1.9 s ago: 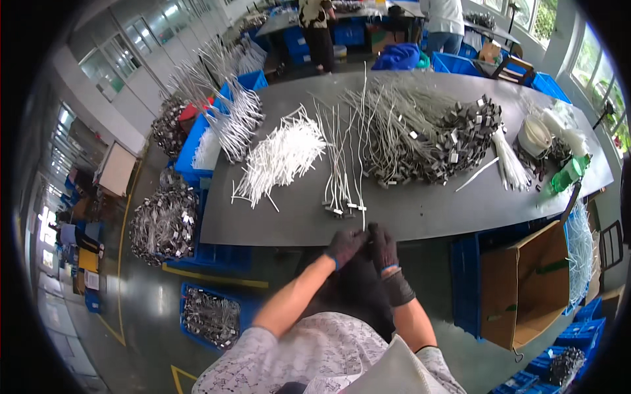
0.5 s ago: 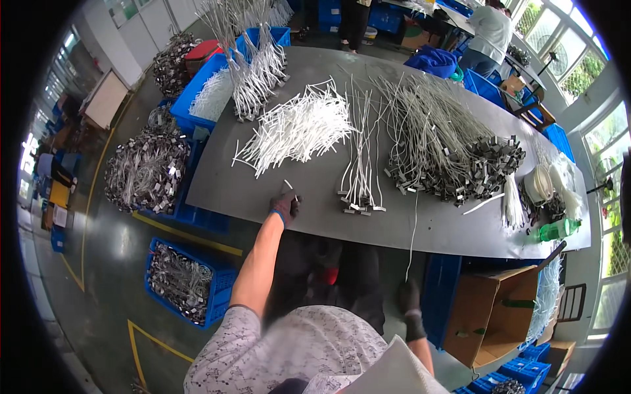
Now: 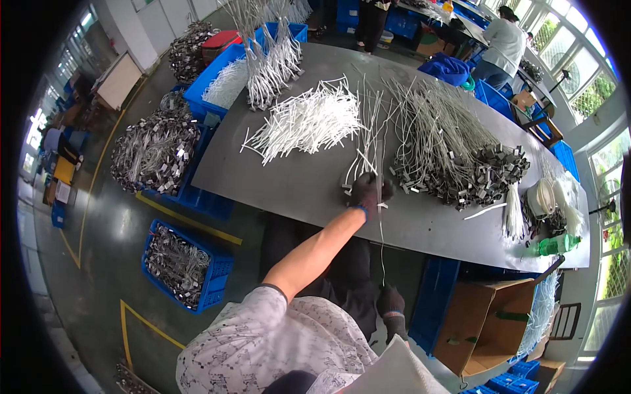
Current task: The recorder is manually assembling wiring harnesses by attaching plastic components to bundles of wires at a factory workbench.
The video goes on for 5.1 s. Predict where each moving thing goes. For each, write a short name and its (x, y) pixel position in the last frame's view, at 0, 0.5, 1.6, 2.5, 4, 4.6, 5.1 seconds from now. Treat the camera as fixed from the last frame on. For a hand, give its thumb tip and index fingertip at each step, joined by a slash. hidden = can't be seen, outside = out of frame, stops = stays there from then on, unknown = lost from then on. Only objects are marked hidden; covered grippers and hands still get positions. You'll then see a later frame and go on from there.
grey wire with connector: (382, 236) (388, 247) (410, 153) (382, 150) hidden hidden hidden
white sleeve tube: (367, 162) (384, 174) (395, 211) hidden hidden hidden hidden
grey wire with connector: hidden hidden hidden hidden (417, 265) (390, 235) (390, 244)
white sleeve tube: hidden hidden hidden hidden (266, 167) (371, 143) (387, 189)
left hand: (384, 176)/(384, 179) (387, 187)/(385, 193) (396, 233)/(392, 231) (377, 197)/(370, 199) (269, 171)/(271, 174) (384, 154)/(386, 157) (391, 173)/(390, 178)
right hand: (384, 292)/(383, 289) (389, 305)/(387, 301) (379, 238)/(397, 222) (408, 198)/(403, 203) (400, 335)/(401, 335) (389, 300)/(389, 298) (383, 302)/(382, 300)

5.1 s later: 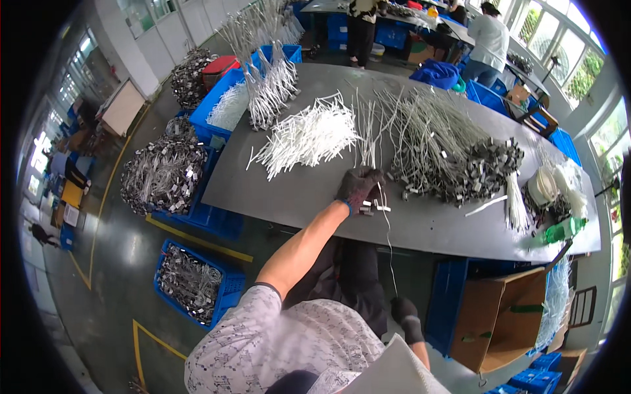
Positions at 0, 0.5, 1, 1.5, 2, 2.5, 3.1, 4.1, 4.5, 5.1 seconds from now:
grey wire with connector: (390, 244) (389, 173) (362, 157) hidden hidden hidden hidden hidden hidden hidden
white sleeve tube: (380, 190) (389, 225) hidden hidden hidden hidden hidden hidden hidden hidden
grey wire with connector: hidden hidden hidden (428, 186) (429, 237) (395, 243) (386, 249) (396, 164) (369, 158) hidden
white sleeve tube: hidden hidden hidden (257, 159) (262, 174) (376, 176) (347, 160) (394, 211) hidden hidden
left hand: (382, 175)/(382, 180) (393, 246)/(391, 248) (351, 191)/(346, 194) (260, 167)/(252, 167) (265, 172)/(264, 173) (390, 187)/(393, 188) (356, 166)/(360, 169) (396, 227)/(394, 228) (371, 190)/(367, 193) (269, 178)/(266, 178)
right hand: (392, 304)/(391, 302) (387, 254)/(399, 238) (402, 190)/(412, 193) (419, 231)/(417, 232) (419, 296)/(421, 295) (392, 303)/(392, 301) (391, 312)/(390, 309) (386, 230)/(395, 222) (400, 202)/(404, 193) (410, 243)/(408, 245)

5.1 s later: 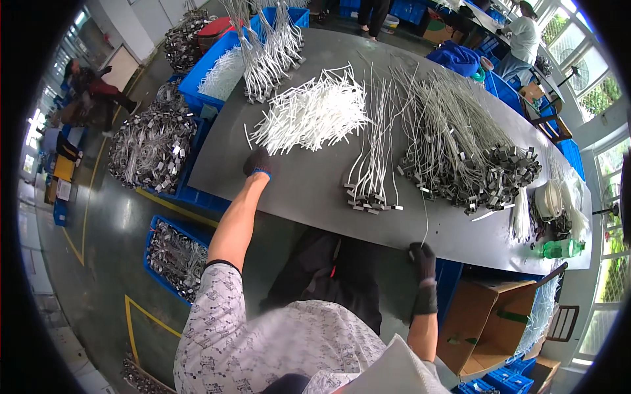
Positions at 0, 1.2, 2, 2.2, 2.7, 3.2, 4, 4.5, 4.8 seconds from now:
grey wire with connector: (424, 202) (406, 234) (427, 175) (445, 155) hidden hidden hidden hidden hidden
white sleeve tube: hidden (354, 172) (415, 225) (416, 220) hidden hidden hidden hidden hidden
grey wire with connector: hidden hidden hidden hidden hidden (434, 202) (394, 238) (398, 249) (418, 140)
white sleeve tube: hidden hidden hidden hidden hidden (274, 162) (381, 149) (395, 191) (408, 211)
left hand: (268, 156)/(264, 155) (362, 189)/(364, 190) (409, 245)/(405, 242) (406, 242)/(402, 241) (326, 173)/(319, 173) (279, 179)/(273, 179) (389, 165)/(392, 165) (401, 193)/(399, 199) (405, 226)/(403, 230)
right hand: (415, 247)/(412, 247) (387, 302)/(385, 298) (404, 263)/(409, 254) (416, 240)/(419, 229) (425, 204)/(432, 198) (413, 253)/(411, 257) (389, 302)/(387, 298) (383, 305)/(382, 301) (418, 237)/(415, 227)

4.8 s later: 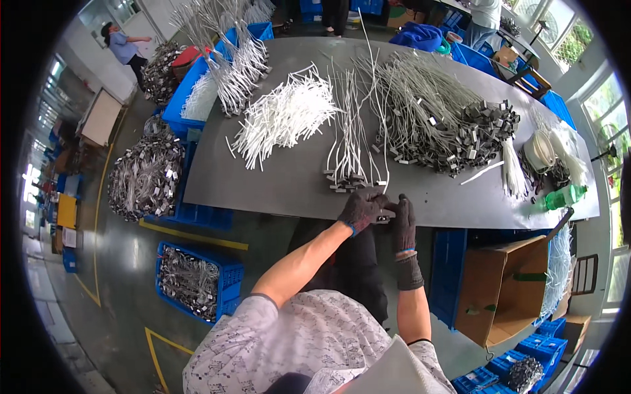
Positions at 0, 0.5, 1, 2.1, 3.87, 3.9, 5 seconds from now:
grey wire with connector: (380, 113) (367, 144) (360, 136) hidden hidden hidden hidden
grey wire with connector: hidden hidden hidden (405, 236) (358, 132) (355, 131) hidden
left hand: (387, 197)/(387, 202) (383, 203)/(383, 209) (365, 174)/(361, 178) (311, 176)/(312, 177) (367, 186)/(362, 191) (364, 181)/(359, 187) (291, 168)/(290, 170)
right hand: (401, 205)/(398, 197) (376, 216)/(381, 201) (399, 178)/(406, 169) (399, 306)/(398, 304) (382, 187)/(389, 171) (385, 182)/(392, 168) (405, 228)/(404, 224)

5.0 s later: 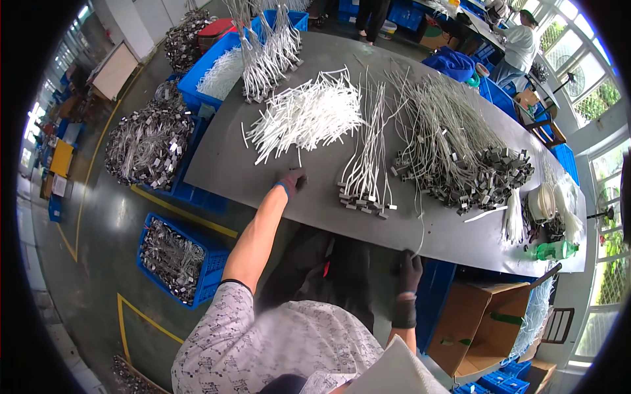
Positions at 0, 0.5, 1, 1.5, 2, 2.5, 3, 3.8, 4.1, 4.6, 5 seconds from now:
grey wire with connector: (421, 212) (405, 235) (382, 241) (384, 245) (406, 147) hidden hidden hidden hidden hidden hidden
white sleeve tube: (300, 159) (375, 180) (371, 153) (381, 171) (402, 221) hidden hidden hidden hidden hidden hidden
grey wire with connector: hidden hidden hidden hidden hidden hidden (414, 204) (382, 231) (380, 247) (386, 225) (412, 133)
white sleeve tube: hidden hidden hidden hidden hidden hidden (274, 154) (363, 155) (357, 151) (386, 170) (392, 205)
left hand: (304, 170)/(303, 172) (385, 189)/(386, 191) (375, 168)/(377, 169) (382, 185)/(381, 187) (404, 236)/(397, 239) (318, 161)/(312, 164) (272, 159)/(266, 161) (381, 175)/(382, 176) (367, 164)/(369, 164) (392, 186)/(389, 191) (394, 227)/(391, 225)
right hand: (405, 255)/(404, 250) (380, 310)/(378, 307) (379, 306)/(380, 304) (375, 307)/(375, 303) (399, 242)/(396, 234) (422, 220)/(433, 213) (409, 251)/(413, 248) (383, 292)/(381, 286) (380, 305)/(380, 302) (381, 278)/(381, 274) (406, 219)/(393, 213)

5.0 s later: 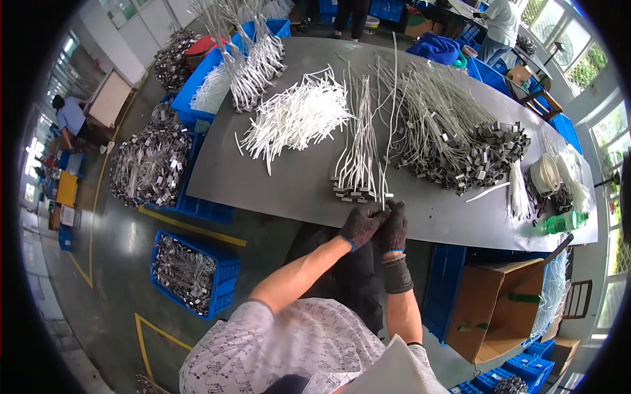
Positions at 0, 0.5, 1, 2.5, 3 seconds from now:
grey wire with connector: hidden hidden (422, 172) (383, 238) (412, 145)
white sleeve tube: (268, 164) (268, 164) (270, 162) (368, 157) (404, 206)
left hand: (388, 213)/(386, 212) (319, 171)/(316, 171) (272, 173)/(265, 174) (372, 171)/(373, 173) (399, 224)/(395, 225)
right hand: (400, 204)/(387, 200) (410, 182)/(417, 176) (412, 206)/(412, 200) (392, 297)/(391, 294) (393, 230)/(401, 219)

